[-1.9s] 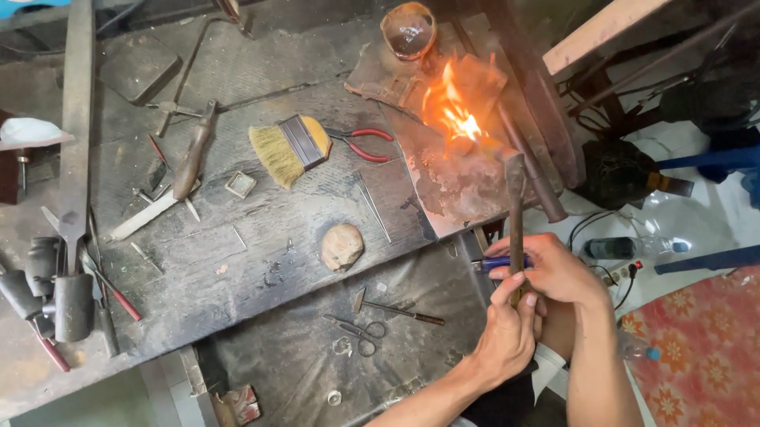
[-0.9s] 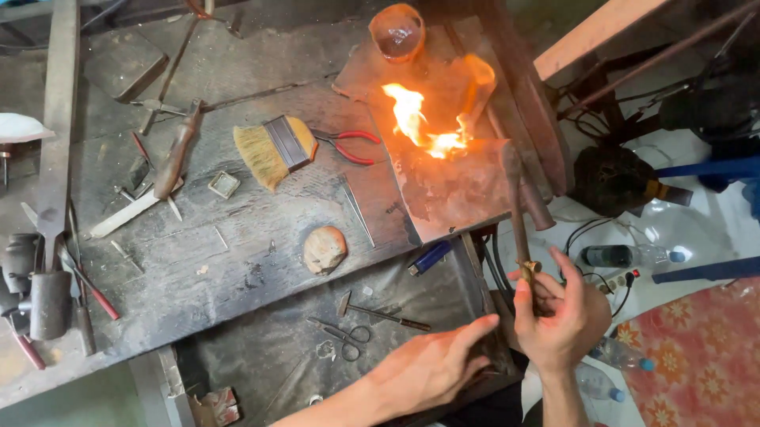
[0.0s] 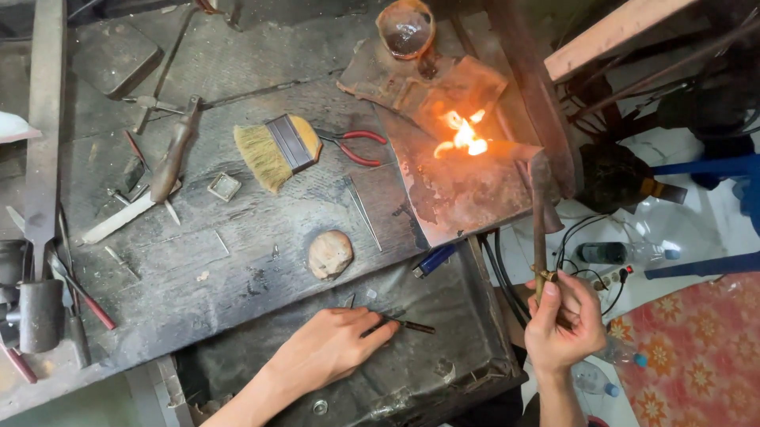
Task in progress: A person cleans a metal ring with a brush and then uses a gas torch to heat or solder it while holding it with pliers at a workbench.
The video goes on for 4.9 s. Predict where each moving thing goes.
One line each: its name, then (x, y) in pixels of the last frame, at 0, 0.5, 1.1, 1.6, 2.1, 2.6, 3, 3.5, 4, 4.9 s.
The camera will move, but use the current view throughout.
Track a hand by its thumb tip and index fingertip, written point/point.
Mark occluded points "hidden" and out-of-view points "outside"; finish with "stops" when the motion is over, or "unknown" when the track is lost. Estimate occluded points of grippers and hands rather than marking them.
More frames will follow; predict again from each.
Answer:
left hand: (371, 337)/(391, 325) (368, 338)/(384, 329) (362, 337)/(382, 330) (361, 336)/(379, 332) (362, 337)/(381, 332) (361, 338)/(378, 333) (357, 334)/(374, 331) stops

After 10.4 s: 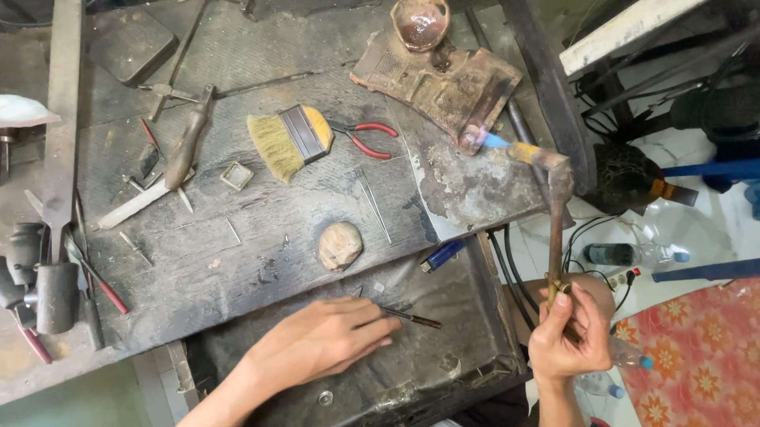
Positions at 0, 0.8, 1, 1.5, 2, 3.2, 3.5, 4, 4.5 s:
wide yellow brush: (291, 141) (275, 134) (252, 133) (245, 134) stops
red-handled pliers: (362, 136) (362, 136) (343, 135) (332, 128) stops
left hand: (389, 337)/(394, 319) (317, 138)/(332, 133) (287, 132)/(305, 127) (368, 269)/(383, 247) (367, 327)/(393, 313) (354, 319)/(389, 303) (353, 314)/(384, 299) (347, 310)/(380, 295) (349, 311)/(375, 299)

